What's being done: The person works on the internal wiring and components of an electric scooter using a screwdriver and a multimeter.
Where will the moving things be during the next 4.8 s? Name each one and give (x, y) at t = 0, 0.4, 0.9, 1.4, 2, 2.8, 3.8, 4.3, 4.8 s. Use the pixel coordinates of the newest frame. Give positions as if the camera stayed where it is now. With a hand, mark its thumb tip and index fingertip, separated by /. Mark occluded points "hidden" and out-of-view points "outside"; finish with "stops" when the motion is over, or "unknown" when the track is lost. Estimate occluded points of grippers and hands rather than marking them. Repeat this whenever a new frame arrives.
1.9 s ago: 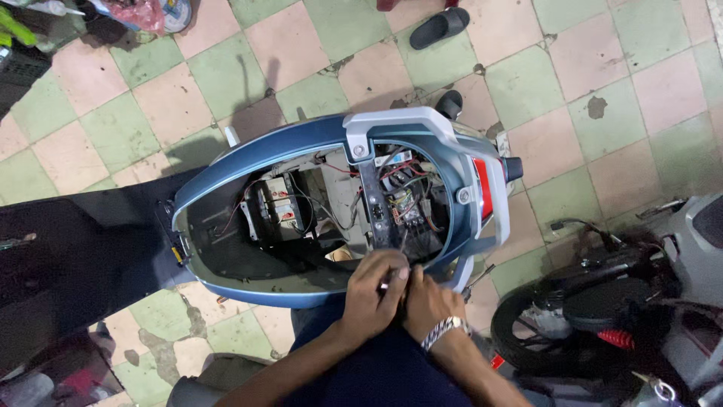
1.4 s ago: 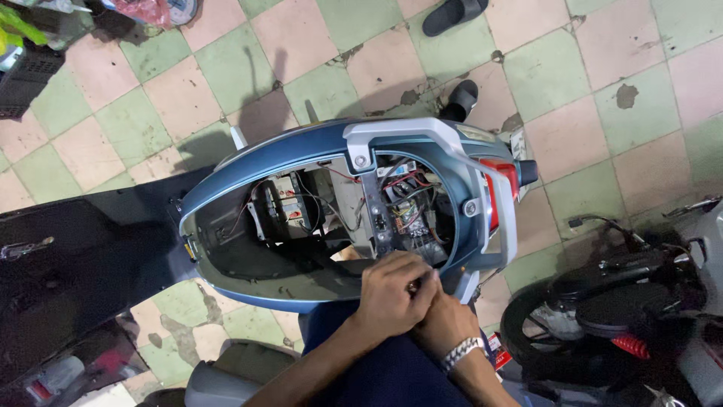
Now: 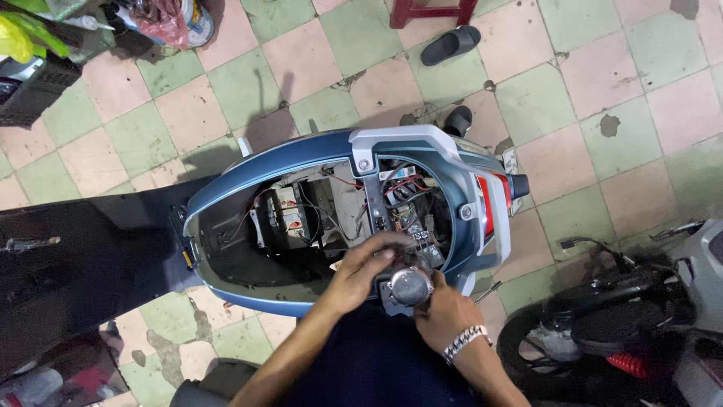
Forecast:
grey and red cordless screwdriver: (409, 285) (394, 313) (434, 318) (428, 314) (424, 311) (419, 307) (403, 293) (398, 296) (414, 305)
left hand: (396, 257)/(410, 245) (360, 317)/(391, 272) (405, 319)/(417, 290) (429, 295)/(431, 275) (424, 293)/(427, 271) (421, 293)/(425, 270) (417, 274)/(417, 269) (380, 249)/(381, 247) (410, 255)/(411, 238)
right hand: (420, 311)/(435, 281) (406, 344)/(407, 275) (429, 344)/(424, 300) (435, 334)/(446, 293) (435, 336)/(444, 287) (431, 335)/(441, 288) (401, 318)/(425, 274) (413, 325)/(426, 271) (427, 333)/(437, 277)

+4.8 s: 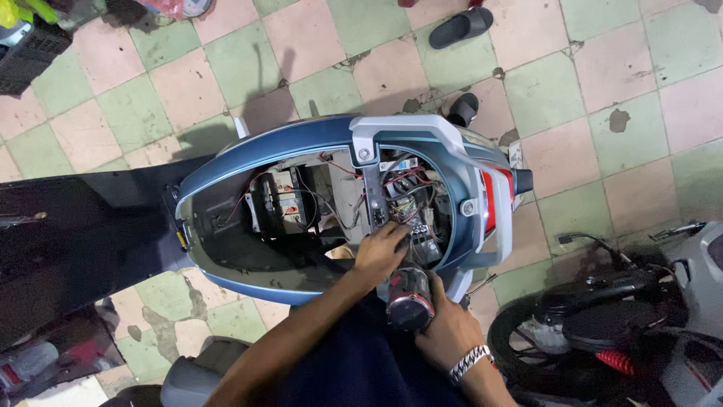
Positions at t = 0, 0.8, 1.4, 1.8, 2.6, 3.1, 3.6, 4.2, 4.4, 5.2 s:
grey and red cordless screwdriver: (409, 297) (438, 321) (508, 331) (507, 321) (452, 303) (445, 301) (417, 298) (407, 277) (406, 279) (408, 285)
left hand: (405, 246)/(407, 229) (415, 251)/(416, 245) (399, 285)/(399, 280) (378, 287)/(376, 296) (416, 264)/(424, 273) (420, 270)/(425, 269) (399, 267)/(406, 267) (412, 291)/(397, 245) (406, 295)/(396, 250) (410, 234)/(414, 225)
right hand: (421, 326)/(433, 269) (445, 348)/(453, 284) (501, 378)/(495, 338) (501, 373)/(482, 348) (458, 327)/(462, 278) (449, 324)/(461, 272) (439, 323)/(439, 265) (412, 307)/(428, 261) (413, 310)/(429, 260) (420, 319)/(432, 268)

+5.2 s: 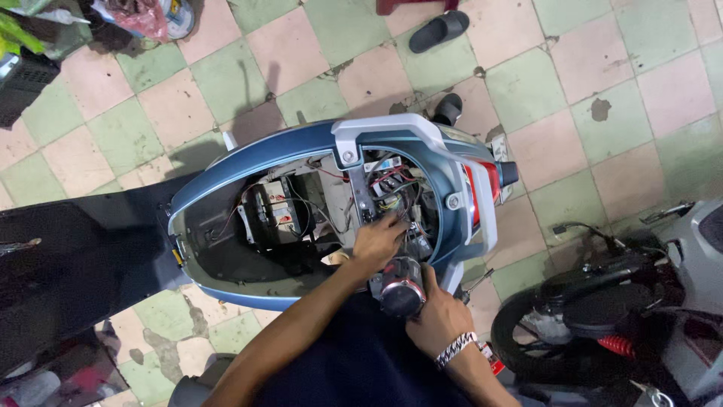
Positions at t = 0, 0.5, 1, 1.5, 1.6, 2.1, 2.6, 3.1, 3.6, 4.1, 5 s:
grey and red cordless screwdriver: (402, 285) (411, 293) (433, 299) (427, 290) (427, 290) (426, 291) (412, 286) (414, 272) (404, 285) (420, 307) (452, 331)
left hand: (404, 235)/(408, 226) (403, 237)/(410, 229) (409, 243)/(404, 235) (405, 254)/(403, 252) (407, 254)/(403, 251) (407, 254)/(404, 252) (406, 254)/(403, 250) (406, 247)/(402, 244) (404, 239)/(405, 225) (417, 247)/(414, 232) (427, 256)/(429, 245)
right hand: (416, 318)/(425, 267) (423, 325)/(433, 269) (432, 325)/(449, 271) (431, 315)/(444, 265) (431, 317)/(442, 262) (431, 319)/(441, 263) (440, 299)/(430, 254) (429, 303)/(437, 251) (417, 314)/(428, 263) (437, 344)/(442, 278) (483, 348)/(469, 293)

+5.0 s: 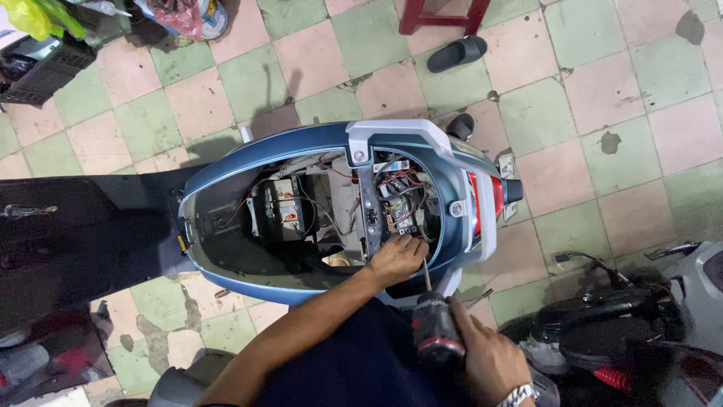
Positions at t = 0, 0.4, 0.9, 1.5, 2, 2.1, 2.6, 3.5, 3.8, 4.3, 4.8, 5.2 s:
grey and red cordless screwdriver: (436, 329) (450, 335) (349, 318) (267, 355) (259, 354) (254, 357) (199, 340) (190, 324) (175, 307) (206, 288) (161, 299) (151, 318)
green digital multimeter: hidden hidden hidden (219, 240) (219, 240) (219, 240) (219, 240) (219, 240) (219, 240) (219, 240) (219, 240) (237, 231)
left hand: (417, 256)/(420, 245) (393, 238)/(393, 235) (239, 311)/(245, 310) (222, 271)/(226, 269) (226, 255)/(223, 254) (222, 253)/(220, 251) (223, 286)/(226, 279) (226, 278)/(232, 273) (207, 257)/(208, 262) (207, 247)/(213, 247) (170, 303)/(170, 283) (162, 323)/(158, 306)
right hand: (464, 347)/(455, 293) (465, 361)/(466, 301) (360, 338)/(351, 278) (271, 370)/(276, 320) (255, 371)/(268, 326) (250, 370)/(263, 327) (206, 360)/(211, 317) (201, 345)/(209, 296) (194, 325)/(188, 283) (214, 305)/(224, 270) (240, 263)/(263, 247) (240, 247)/(268, 239)

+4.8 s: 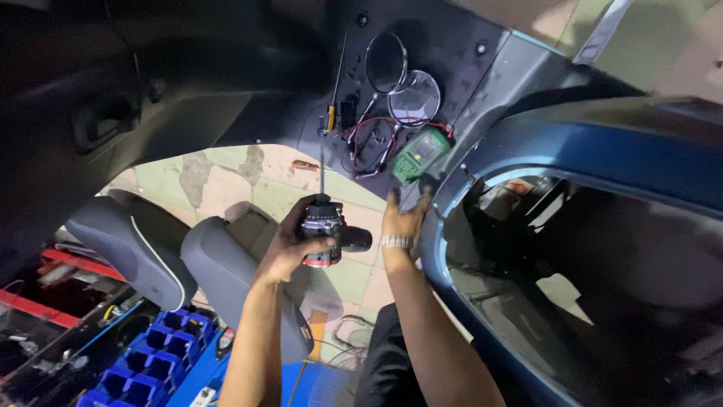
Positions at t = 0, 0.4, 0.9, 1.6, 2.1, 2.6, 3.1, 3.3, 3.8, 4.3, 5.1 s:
grey and red cordless screwdriver: (323, 233) (312, 265) (272, 269) (407, 123) (390, 157) (369, 137) (356, 113) stops
green digital multimeter: (420, 155) (415, 148) (371, 337) (415, 406) (417, 345) (418, 319) (414, 288) (405, 288) (395, 358) outside outside
red test probe: hidden hidden (324, 259) hidden hidden hidden hidden hidden (350, 232) (326, 229) (317, 236)
left hand: (333, 244)/(323, 197) (325, 279)/(308, 233) (289, 277)/(273, 240) (427, 115)/(413, 104) (399, 141)/(373, 107) (374, 148)/(353, 119) (334, 168)/(321, 151) (380, 292)/(377, 271) (382, 163)/(391, 173) (319, 215)/(321, 207) (302, 238)/(302, 221)
right hand: (392, 191)/(431, 187) (384, 155)/(429, 170) (366, 350)/(400, 309) (442, 396)/(443, 361) (408, 385)/(419, 311) (417, 347)/(408, 296) (414, 314)/(403, 270) (404, 313)/(405, 265) (394, 399)/(402, 318) outside/(482, 394) outside

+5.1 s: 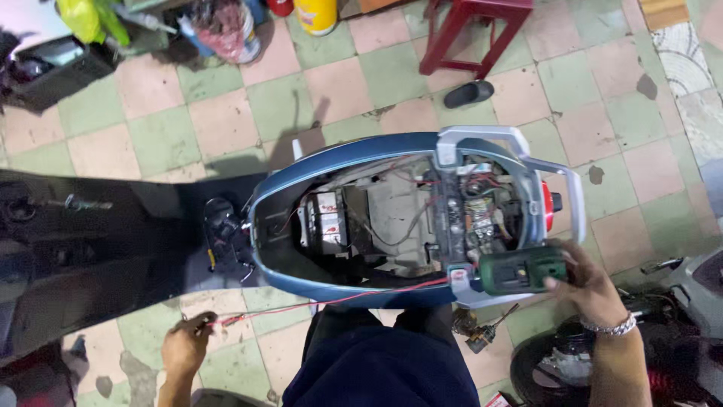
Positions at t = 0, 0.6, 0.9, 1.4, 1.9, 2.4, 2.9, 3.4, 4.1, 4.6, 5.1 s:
green digital multimeter: (522, 271) (445, 254) (450, 250) (450, 236) (440, 238) (452, 232) stops
red test probe: (224, 321) (300, 328) (333, 321) (337, 303) (351, 294) (445, 259) (420, 192) (455, 196) (506, 240) (495, 283) (526, 249)
black test probe: (203, 326) (309, 379) (348, 361) (350, 343) (361, 335) (446, 309) (562, 244) (525, 252) (521, 244) (460, 262) (439, 215)
left hand: (212, 325)/(209, 315) (316, 341)/(302, 352) (355, 322)/(337, 333) (361, 307)/(343, 312) (374, 300)/(355, 304) (467, 273)/(458, 268) (420, 193)/(419, 190) (454, 192)/(455, 184) (505, 244)/(515, 235) (459, 269)/(468, 250) (454, 207)/(450, 201)
right hand: (546, 283)/(547, 246) (443, 236)/(443, 222) (443, 247)/(457, 217) (456, 250)/(451, 251) (445, 252)/(450, 236) (432, 307)/(430, 305) (549, 253)/(546, 239) (515, 249)/(518, 245) (516, 247)/(524, 217) (485, 283)/(479, 271) (530, 251)/(523, 244)

